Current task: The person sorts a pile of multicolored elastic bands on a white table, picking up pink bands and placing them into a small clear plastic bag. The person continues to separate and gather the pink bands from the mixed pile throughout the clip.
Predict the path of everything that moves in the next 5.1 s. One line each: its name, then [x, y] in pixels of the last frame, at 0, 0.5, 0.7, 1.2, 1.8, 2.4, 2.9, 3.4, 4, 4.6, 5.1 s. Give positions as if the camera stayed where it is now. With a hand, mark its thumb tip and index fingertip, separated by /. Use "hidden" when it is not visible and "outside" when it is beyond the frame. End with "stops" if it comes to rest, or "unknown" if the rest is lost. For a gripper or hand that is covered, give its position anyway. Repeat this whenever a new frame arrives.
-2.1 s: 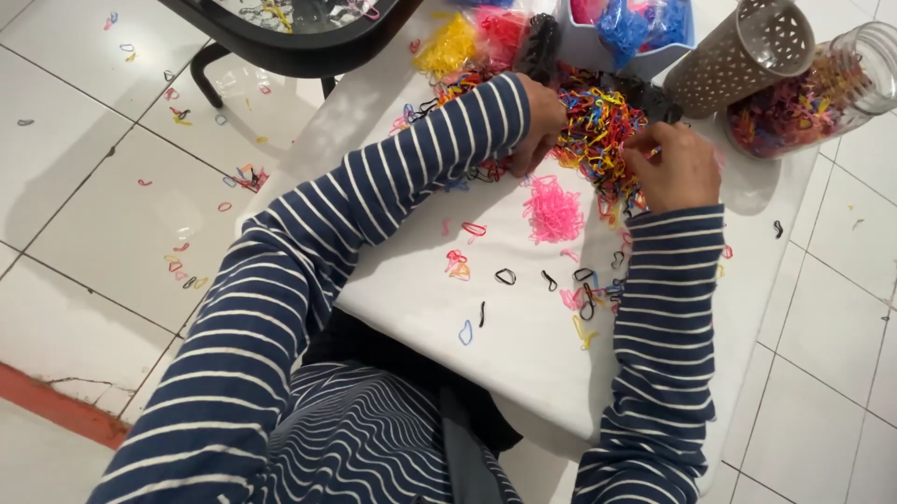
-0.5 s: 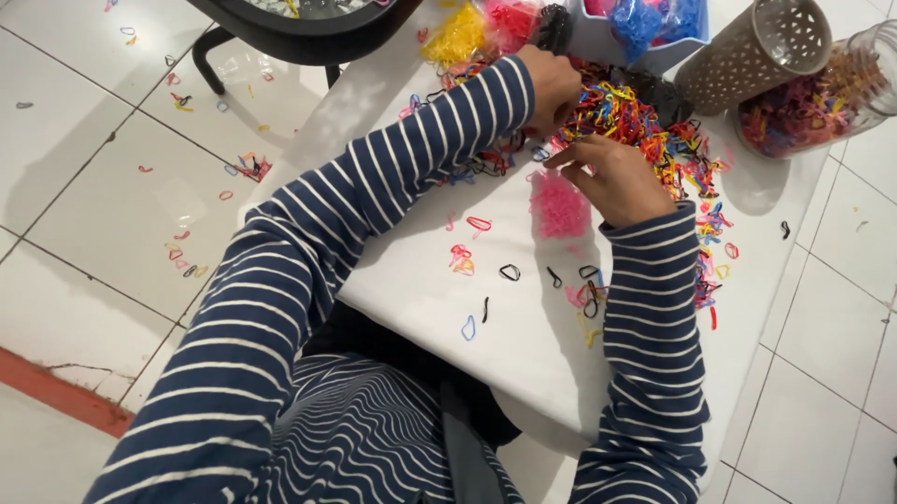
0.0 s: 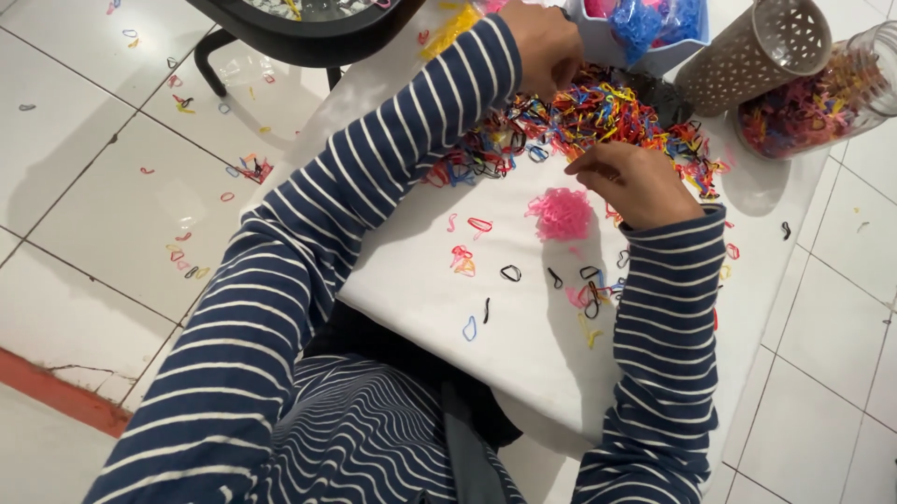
left hand: [555, 93]/[556, 84] [510, 71]/[524, 53] [511, 87]/[531, 70] [524, 116]/[539, 98] [529, 146]/[549, 121] [567, 88]/[580, 92] [555, 104]/[564, 103] [586, 71]/[576, 82] [584, 195]/[591, 195] [579, 132]/[583, 112] [592, 91]/[585, 95]
right hand: [583, 175]/[571, 172] [574, 163]/[562, 155] [573, 165]/[560, 158] [576, 165]/[566, 154] [571, 148]/[563, 147] [630, 126]/[622, 124] [595, 128]/[603, 127] [625, 138]/[624, 133] [617, 190]/[617, 186] [606, 143]/[614, 140] [632, 128]/[626, 120]

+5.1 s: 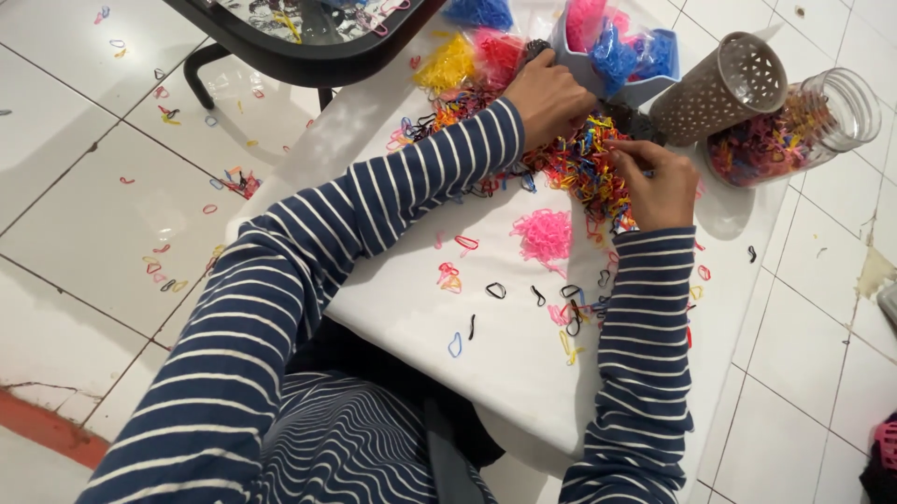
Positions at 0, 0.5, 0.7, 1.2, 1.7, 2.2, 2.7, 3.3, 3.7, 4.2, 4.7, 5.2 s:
left hand: [575, 117]/[569, 120] [579, 113]/[572, 118] [584, 115]/[579, 122] [597, 144]/[592, 139] [577, 205]/[581, 207] [535, 143]/[541, 126] [535, 117]/[526, 114] [527, 137]/[521, 123] [554, 120]/[548, 117] [580, 144]/[577, 126] [575, 122]/[569, 120] [577, 107]/[570, 111]
right hand: [613, 152]/[608, 145] [612, 151]/[609, 145] [609, 149]/[607, 141] [600, 150]/[605, 141] [626, 152]/[627, 136] [581, 170]/[577, 164] [581, 160]/[585, 159] [606, 150]/[608, 152] [580, 153]/[583, 147] [578, 142]/[579, 147] [614, 140]/[617, 145] [578, 212]/[571, 207]

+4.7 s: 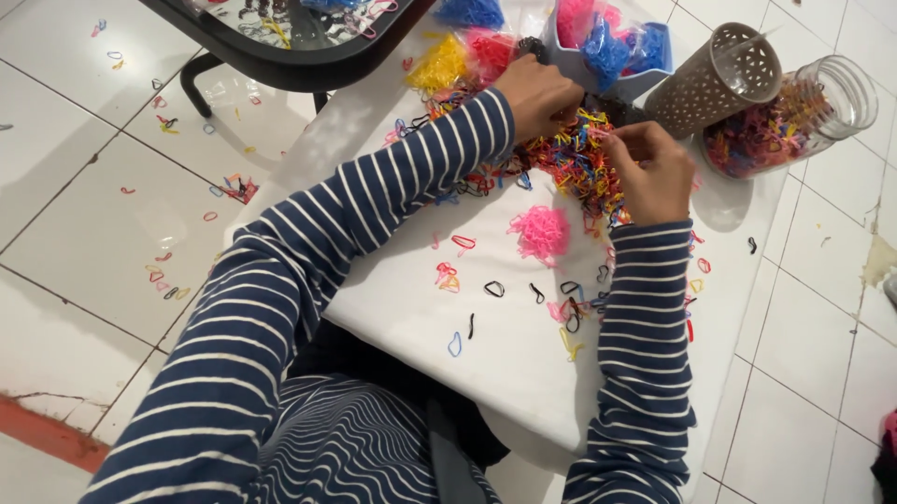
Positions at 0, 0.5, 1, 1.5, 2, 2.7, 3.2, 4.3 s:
bag of black elastic bands: [530, 50] [530, 50] [530, 50] [525, 63] [522, 73] [529, 65] hidden [513, 60]
left hand: [567, 118]/[561, 116] [568, 103]/[561, 107] [514, 38]/[512, 31] [527, 79]/[543, 71] [526, 55]/[528, 17] [547, 24]/[542, 17] unknown
right hand: [605, 134]/[608, 140] [572, 208]/[565, 204] [609, 186]/[601, 181] [615, 164]/[608, 152] [586, 158]/[579, 147] [564, 122]/[550, 109] [531, 113]/[517, 96] [534, 111]/[535, 109]

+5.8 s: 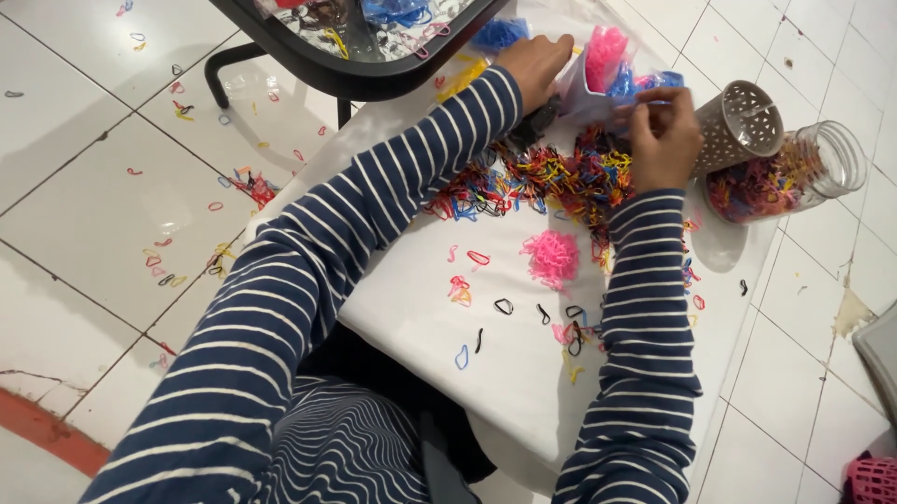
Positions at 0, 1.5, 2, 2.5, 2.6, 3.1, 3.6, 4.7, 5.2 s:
small clear plastic bag: hidden [625, 113] [619, 152] [625, 167] [625, 170] [625, 144] [618, 140] [621, 169] [623, 189]
bunch of pink elastic bands: [552, 258] [552, 258] [552, 258] [552, 258] [552, 258] [552, 258] [549, 247] [689, 182] [650, 193]
left hand: [554, 84]/[563, 57] [632, 112]/[640, 85] [614, 151]/[623, 130] [605, 201]/[651, 151] [601, 205]/[646, 165] [603, 179]/[643, 136] [603, 186]/[638, 126] [612, 212]/[662, 166] [609, 228]/[644, 206]
right hand: [638, 103]/[641, 99] [685, 136]/[690, 130] [628, 166]/[629, 158] [642, 179]/[641, 155] [641, 187]/[638, 159] [593, 249]/[603, 229] [554, 251]/[549, 238] [679, 172]/[692, 172] [638, 199]/[662, 184]

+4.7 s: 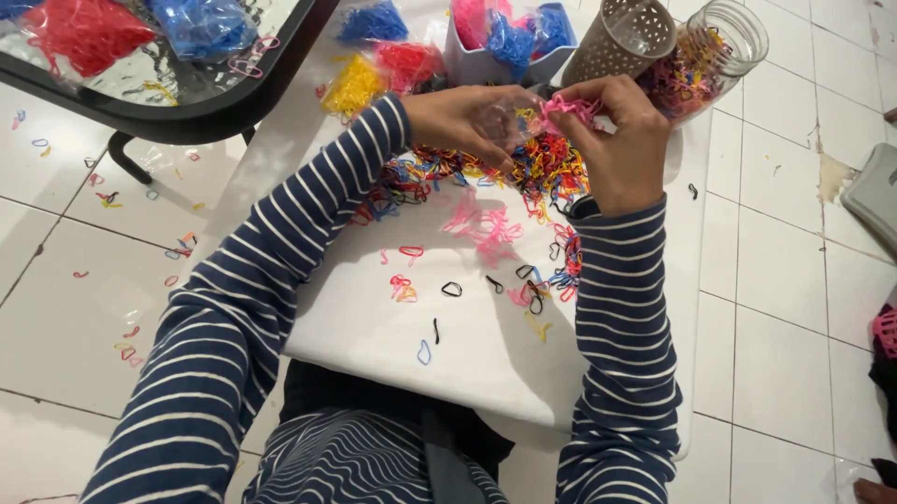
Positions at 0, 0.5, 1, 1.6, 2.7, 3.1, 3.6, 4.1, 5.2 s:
small clear plastic bag: [505, 120] [512, 140] [517, 157] [514, 147] [508, 136] stops
bunch of pink elastic bands: [566, 112] [536, 135] [524, 162] [500, 158] [494, 149] stops
left hand: [508, 166]/[545, 103] [511, 183]/[541, 149] [514, 208]/[545, 169] [503, 195]/[548, 153] [502, 184]/[544, 136] [501, 182]/[545, 136] stops
right hand: [552, 105]/[562, 101] [524, 146]/[541, 123] [553, 145]/[546, 136] [570, 159]/[575, 155] [545, 204]/[542, 201] [518, 193]/[519, 189] [520, 197]/[520, 192] [492, 203]/[493, 198] [542, 231]/[544, 224]

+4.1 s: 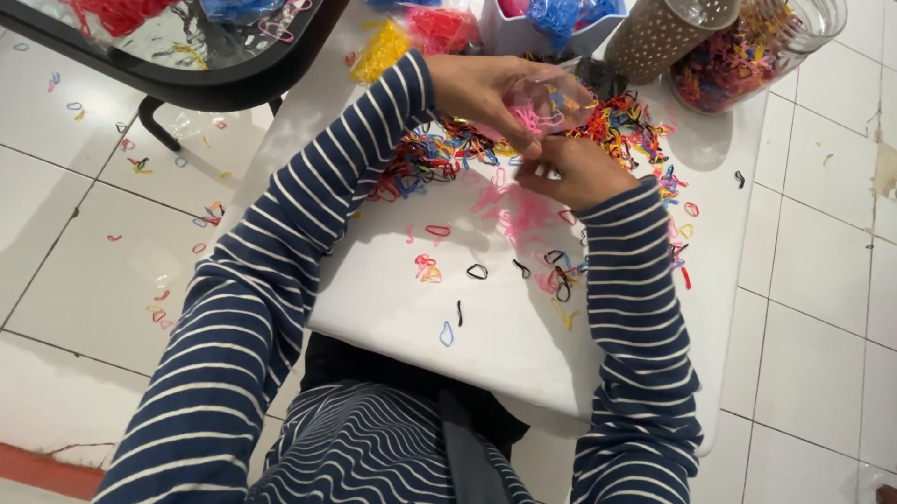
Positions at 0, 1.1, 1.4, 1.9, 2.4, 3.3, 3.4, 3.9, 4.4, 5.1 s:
right hand: [524, 182]/[525, 177] [575, 214]/[577, 207] [584, 206]/[590, 202] [537, 230]/[543, 220] [541, 257]/[548, 248] [540, 250]/[553, 242] [539, 245]/[553, 241] [521, 239]/[520, 230] [485, 264]/[488, 257] [484, 267]/[487, 263]

